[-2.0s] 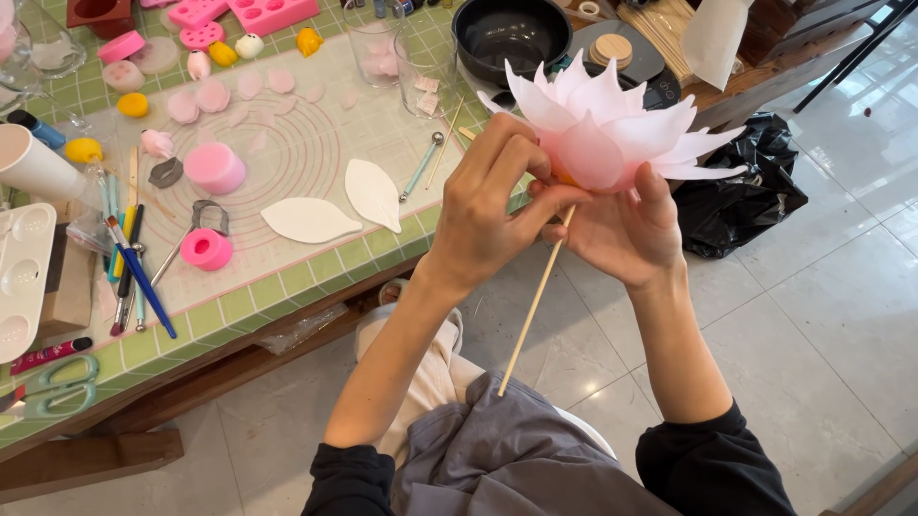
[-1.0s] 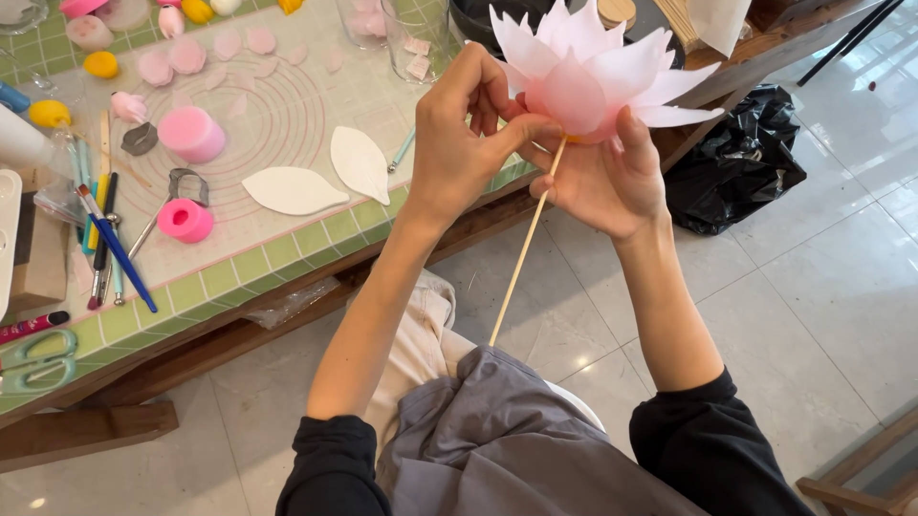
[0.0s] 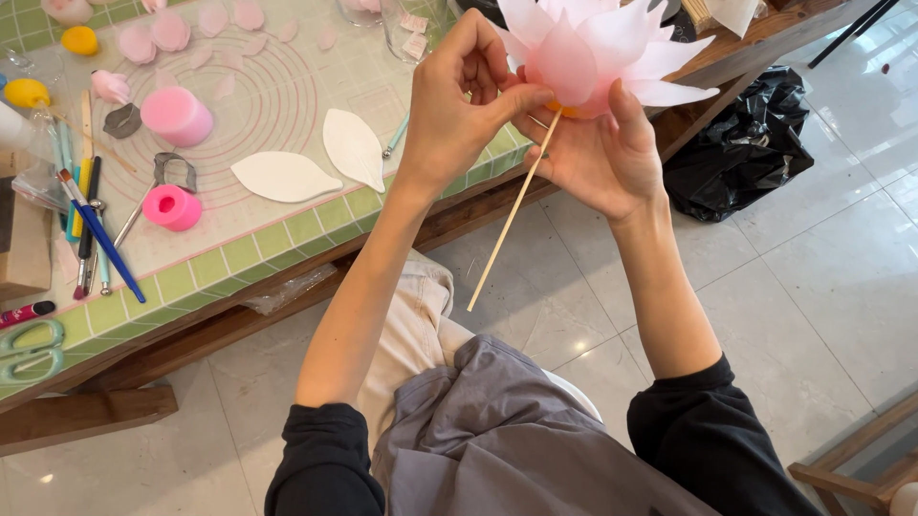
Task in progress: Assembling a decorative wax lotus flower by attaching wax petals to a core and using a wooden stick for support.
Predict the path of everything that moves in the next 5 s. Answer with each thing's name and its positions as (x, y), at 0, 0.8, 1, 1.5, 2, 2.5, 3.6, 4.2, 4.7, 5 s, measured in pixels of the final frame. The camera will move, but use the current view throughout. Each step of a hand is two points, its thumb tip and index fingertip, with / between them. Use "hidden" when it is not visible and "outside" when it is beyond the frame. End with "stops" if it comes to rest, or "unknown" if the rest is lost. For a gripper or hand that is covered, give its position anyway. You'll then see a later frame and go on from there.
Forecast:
pink wax lotus flower on a wooden stick: (588, 54) (595, 64) (592, 66) (592, 71) (591, 73) (612, 77) (597, 79) (615, 82) (602, 127) (604, 114)
left hand: (552, 94)/(496, 79) (567, 107)/(504, 93) (567, 119)/(506, 95) (569, 122)/(516, 102) (570, 129)/(516, 109) (579, 126)/(519, 110) (552, 107)/(501, 102) (552, 155)/(538, 117) (558, 202)/(537, 134) (555, 184)/(545, 135)
right hand: (626, 88)/(555, 76) (608, 94)/(553, 69) (611, 96)/(550, 65) (611, 100)/(555, 68) (627, 107)/(556, 71) (668, 114)/(575, 80) (642, 122)/(562, 75) (602, 126)/(603, 72) (557, 176)/(596, 120) (575, 161)/(598, 102)

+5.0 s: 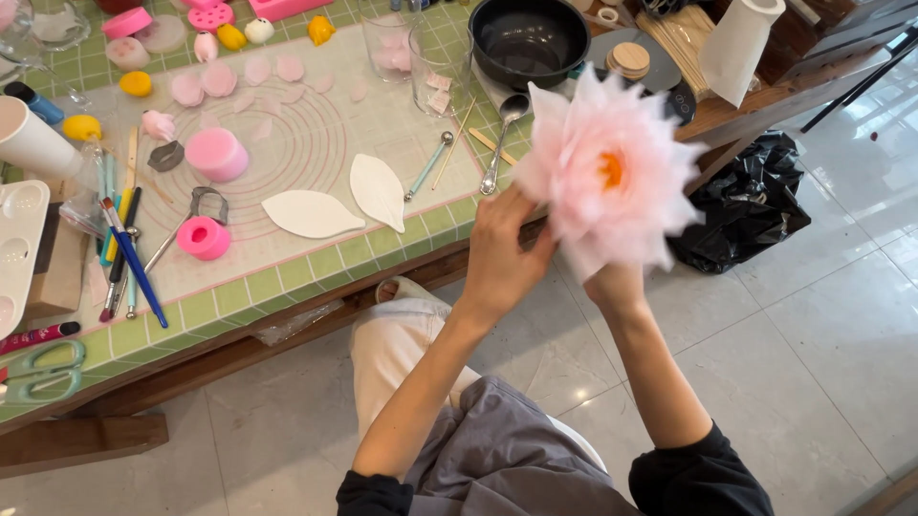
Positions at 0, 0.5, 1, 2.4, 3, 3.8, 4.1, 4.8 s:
pink wax lotus flower on a wooden stick: (608, 172) (606, 151) (645, 146) (687, 103) (676, 98) (604, 130) (611, 130) (644, 116)
left hand: (562, 232)/(554, 188) (569, 193)/(548, 175) (601, 204)/(582, 164) (667, 170)/(629, 150) (635, 162)/(629, 142) (253, 71)/(252, 62) (282, 93)/(270, 73) (291, 100)/(270, 79)
right hand: (581, 212)/(602, 160) (609, 198)/(595, 146) (658, 181)/(639, 118) (727, 207)/(661, 97) (695, 183)/(660, 89) (601, 184)/(581, 123) (636, 170)/(588, 117) (672, 157)/(624, 109)

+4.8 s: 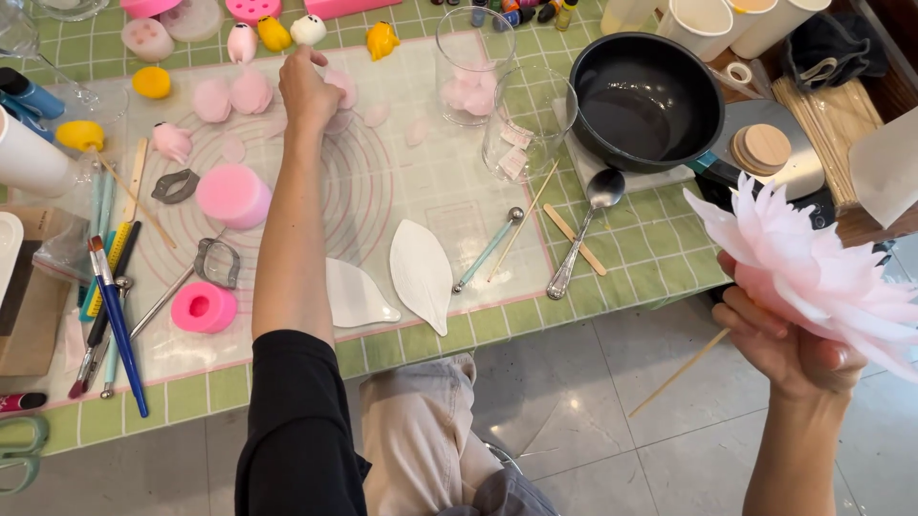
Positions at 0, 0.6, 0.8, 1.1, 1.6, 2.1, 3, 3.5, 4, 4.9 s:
pink wax lotus flower on a wooden stick: (806, 275) (820, 268) (845, 266) (866, 294) (908, 332) (910, 334) (898, 328) outside outside (612, 421)
thin pale pink wax petal: (340, 89) (346, 79) (395, 61) (623, 66) hidden hidden (647, 126) (665, 136) outside hidden
left hand: (339, 92)/(318, 65) (322, 55)/(309, 41) (357, 30)/(354, 26) (594, 37)/(598, 34) (591, 95)/(601, 90) (610, 97)/(618, 87) (627, 113)/(631, 110) (635, 113)/(635, 112) (708, 149)/(699, 136) (529, 440)/(549, 459)
right hand: (841, 358)/(771, 244) (850, 346)/(781, 249) (865, 342)/(794, 253) (884, 366)/(823, 268) outside/(883, 302) outside/(880, 303) outside/(873, 296) outside/(858, 234) outside/(858, 242) (666, 461)/(496, 335)

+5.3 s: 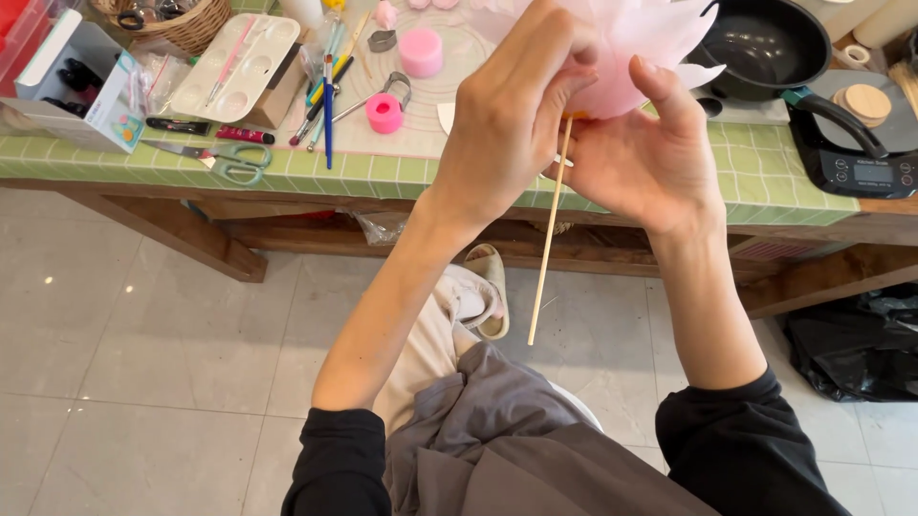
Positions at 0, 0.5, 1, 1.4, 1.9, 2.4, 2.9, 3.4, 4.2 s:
pink wax lotus flower on a wooden stick: (624, 52) (640, 54) (647, 54) (642, 49) (648, 51) (644, 46) (637, 43) (634, 45) (644, 49)
thin pale pink wax petal: (608, 79) (628, 87) (633, 69) (628, 68) (627, 72) (624, 70) (619, 69) (615, 69) hidden
left hand: (584, 64)/(582, 46) (612, 76)/(618, 65) (604, 85)/(612, 78) (607, 108)/(622, 62) (597, 95)/(642, 13) (609, 98)/(629, 24) (619, 117)/(582, 81) (613, 123)/(584, 91) (596, 101)/(553, 88)
right hand: (648, 67)/(572, 45) (656, 85)/(595, 60) (639, 99)/(594, 91) (643, 100)/(589, 73) (635, 99)/(588, 65) (636, 94)/(590, 56) (644, 88)/(576, 63) (638, 90)/(579, 71) (652, 95)/(579, 58)

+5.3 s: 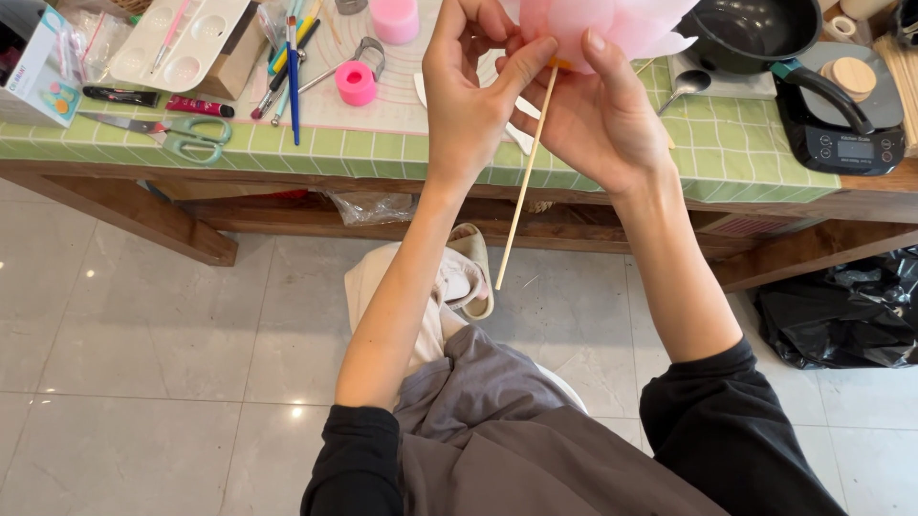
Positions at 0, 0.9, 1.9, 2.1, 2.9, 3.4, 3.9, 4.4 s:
pink wax lotus flower on a wooden stick: (595, 26) (574, 22) (572, 34) (580, 34) (707, 27) (775, 38) (788, 30) (794, 35)
left hand: (552, 47)/(501, 42) (530, 70)/(494, 55) (559, 70)/(505, 37) (567, 83)/(509, 38) (665, 81)/(633, 51) (724, 91)/(697, 61) (716, 81)/(682, 45) (722, 88)/(705, 55)
right hand: (599, 42)/(522, 26) (568, 59)/(526, 45) (568, 51)/(520, 38) (579, 56)/(531, 35) (707, 79)/(638, 53) (761, 84)/(696, 56) (776, 85)/(714, 45) (788, 81)/(714, 45)

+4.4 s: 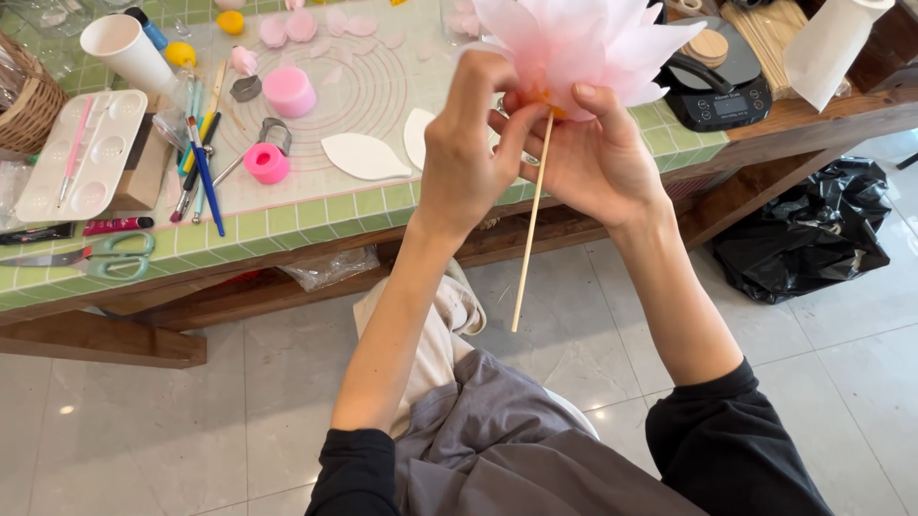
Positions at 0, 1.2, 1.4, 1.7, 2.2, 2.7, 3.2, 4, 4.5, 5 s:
pink wax lotus flower on a wooden stick: (577, 52) (586, 53) (584, 47) (577, 45) (565, 53) (569, 54) (568, 53) (557, 60) (561, 58) (565, 58)
left hand: (541, 105)/(510, 84) (568, 110)/(524, 74) (566, 102)/(529, 78) (551, 95)/(523, 86) (568, 120)/(514, 72) (554, 103)/(515, 84) (555, 111)/(502, 81) (558, 118)/(506, 83) (564, 124)/(511, 81) (560, 115)/(508, 81)
right hand: (584, 89)/(525, 70) (586, 89)/(541, 70) (585, 87)/(541, 68) (588, 83)/(542, 77) (563, 90)/(524, 73) (564, 87)/(533, 76) (565, 86)/(521, 72) (555, 96)/(517, 82) (558, 97)/(526, 82) (562, 99)/(524, 91)

